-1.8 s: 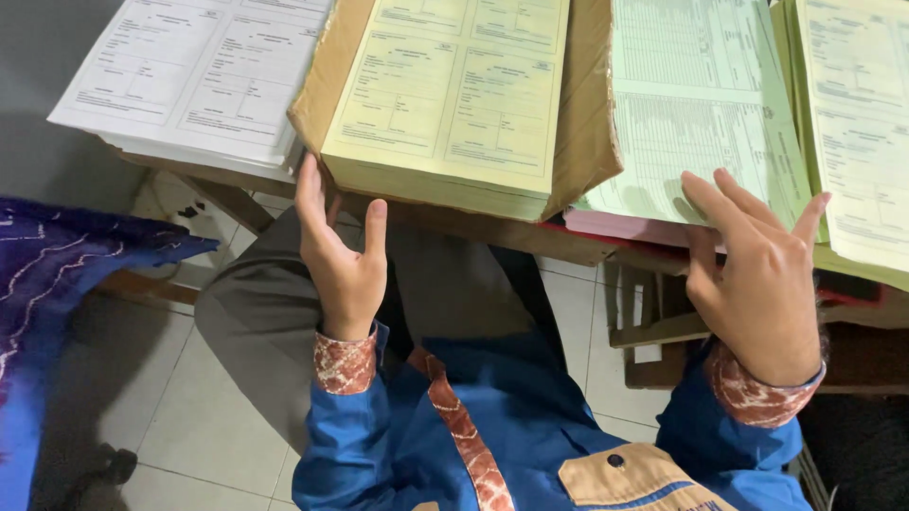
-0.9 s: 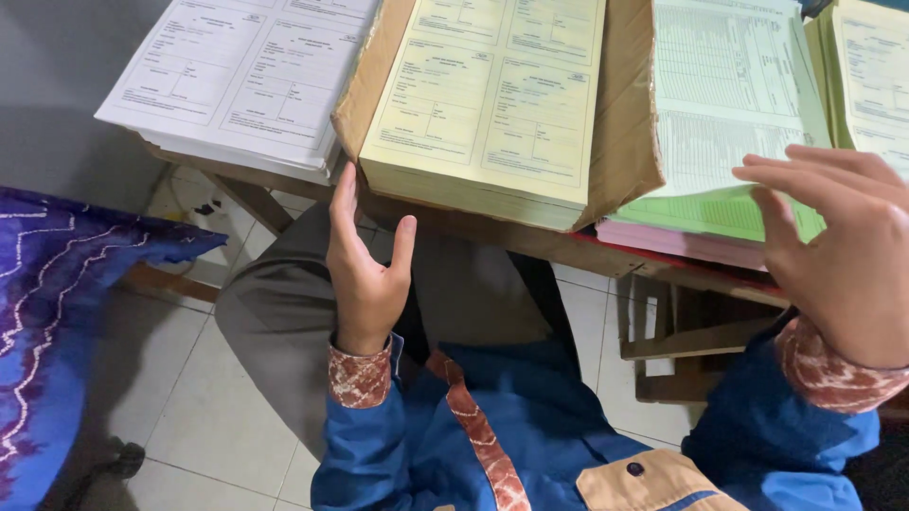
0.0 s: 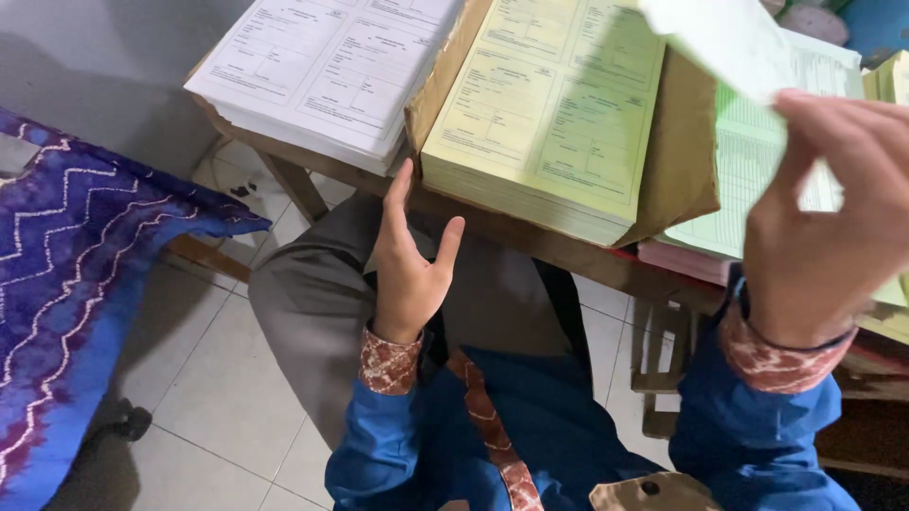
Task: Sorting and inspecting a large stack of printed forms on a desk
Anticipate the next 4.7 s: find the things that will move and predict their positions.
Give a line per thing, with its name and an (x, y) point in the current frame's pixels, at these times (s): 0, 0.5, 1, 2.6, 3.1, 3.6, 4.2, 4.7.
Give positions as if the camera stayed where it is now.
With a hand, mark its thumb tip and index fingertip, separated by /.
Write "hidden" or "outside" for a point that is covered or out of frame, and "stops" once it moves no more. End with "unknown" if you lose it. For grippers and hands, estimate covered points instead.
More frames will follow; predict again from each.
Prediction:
pale green printed form: (717, 35) (571, 84) (574, 75) stops
pale green printed form: (760, 156) (760, 156) (760, 156) hidden hidden (556, 137) (499, 145) (550, 109)
left hand: (456, 217)/(407, 167) (453, 218)/(398, 165) (470, 162)/(431, 132) (475, 216)/(426, 161) (505, 498)/outside (598, 495)/(609, 456) outside/(572, 406) (471, 224)/(470, 182)
right hand: (806, 104)/(796, 95) (525, 181)/(501, 161) (596, 225)/(634, 137) unknown

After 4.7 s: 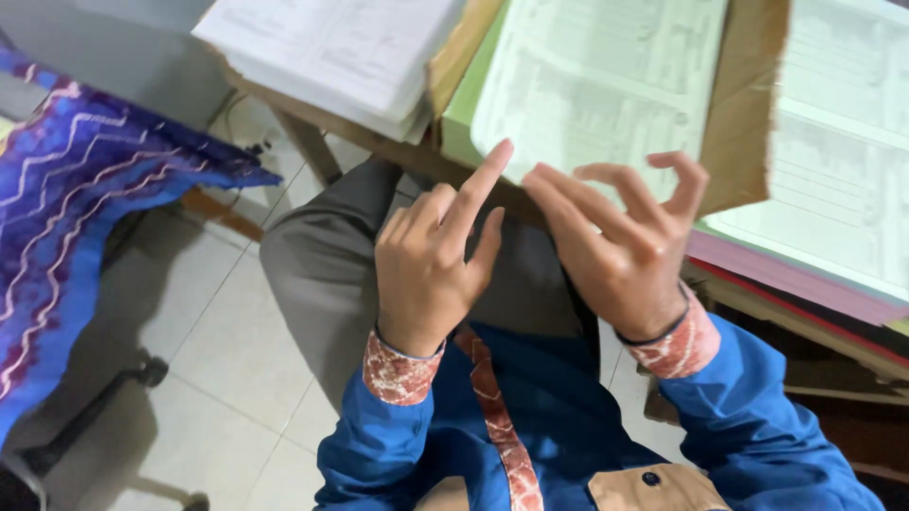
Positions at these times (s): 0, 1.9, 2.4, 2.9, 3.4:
pale green printed form: (604, 71) (645, 75) (640, 104) (630, 114) (629, 55)
pale green printed form: (838, 142) hidden hidden (851, 133) (864, 116)
left hand: (496, 199)/(500, 152) (550, 178)/(558, 189) (530, 212)/(549, 219) (515, 222)/(533, 232) (551, 165)/(561, 162)

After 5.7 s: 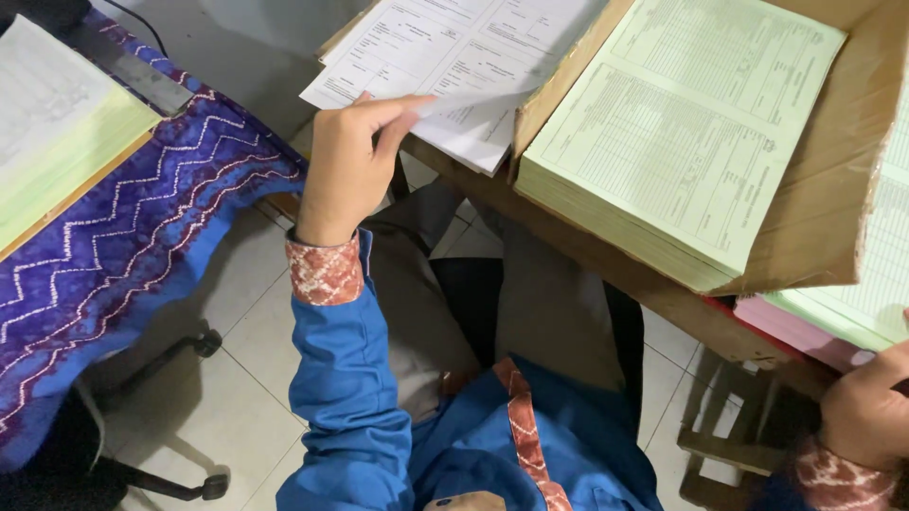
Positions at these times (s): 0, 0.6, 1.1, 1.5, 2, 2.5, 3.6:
white four-panel form: (462, 43) (692, 89) (717, 104) (714, 90) (714, 90) (714, 90) (686, 150)
left hand: (411, 109)/(428, 89) (669, 218)/(692, 206) (670, 235)/(701, 226) (623, 224)/(616, 188) (558, 188)/(513, 146) (606, 232)/(576, 210) (596, 271)/(587, 300)

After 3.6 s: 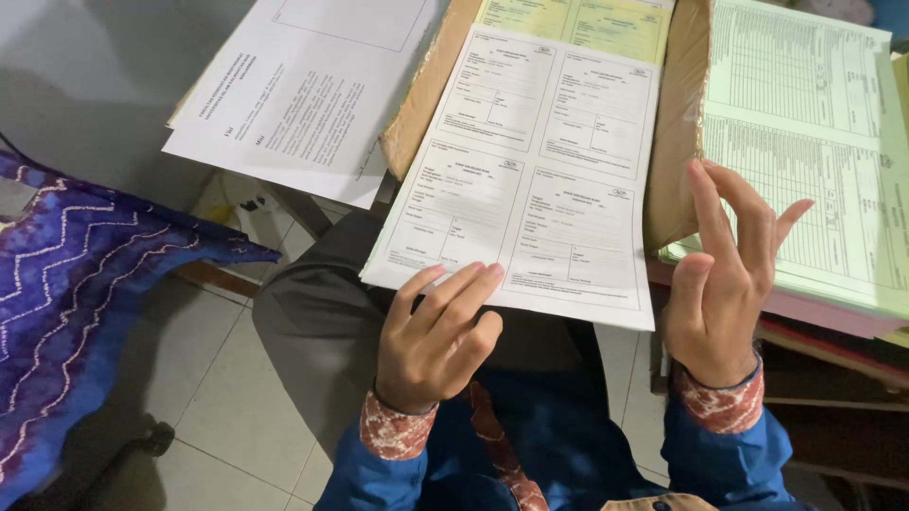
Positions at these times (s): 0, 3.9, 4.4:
white four-panel form: (533, 159) (571, 98) (457, 84)
yellow four-panel form: hidden outside (638, 100)
left hand: (495, 290)/(493, 321) (524, 254)/(535, 208) (433, 253)/(414, 221)
right hand: (702, 256)/(691, 166) (893, 171)/(857, 147) (497, 214)/(497, 224)

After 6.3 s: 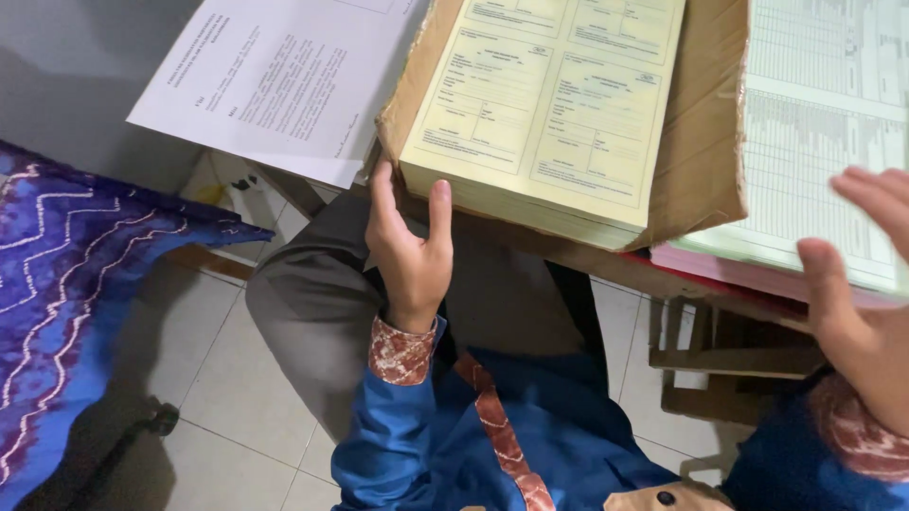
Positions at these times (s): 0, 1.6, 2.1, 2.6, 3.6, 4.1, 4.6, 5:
pale green printed form: (827, 99) (873, 94) (593, 106) (592, 92) stops
white sheet with text and a rectangle: (291, 50) (291, 50) (291, 50) (291, 50) (301, 73) (344, 108) (581, 307) (513, 290)
left hand: (438, 185)/(391, 157) (438, 193)/(392, 157) (422, 199)/(381, 154) (439, 185)/(388, 146) (323, 185)/(322, 128) (278, 242)/(312, 204) (391, 248)/(411, 239) (418, 206)/(469, 182)
right hand: (796, 249)/(821, 195) outside/(896, 149) (494, 194)/(492, 205) (549, 236)/(580, 162) (617, 218)/(680, 144) (678, 132)/(759, 29) (741, 147)/(725, 122) (668, 253)/(678, 213)

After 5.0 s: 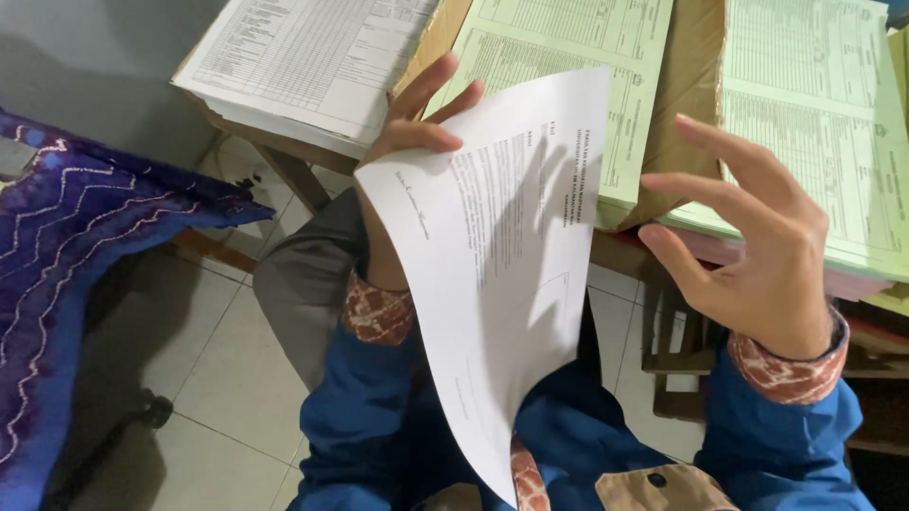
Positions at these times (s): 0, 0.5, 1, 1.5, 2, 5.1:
white sheet with text and a rectangle: (497, 255) (507, 231) (560, 177) (562, 116) (562, 85) (562, 85)
left hand: (407, 166)/(457, 149) (465, 176)/(461, 76) (461, 277)/(451, 243) (448, 218)/(450, 174) (447, 207)/(376, 164) (429, 213)/(378, 162)
right hand: (644, 222)/(653, 182) (636, 91)/(643, 44) (674, 43)/outside (620, 284)/(667, 166) (611, 221)/(676, 145) unknown

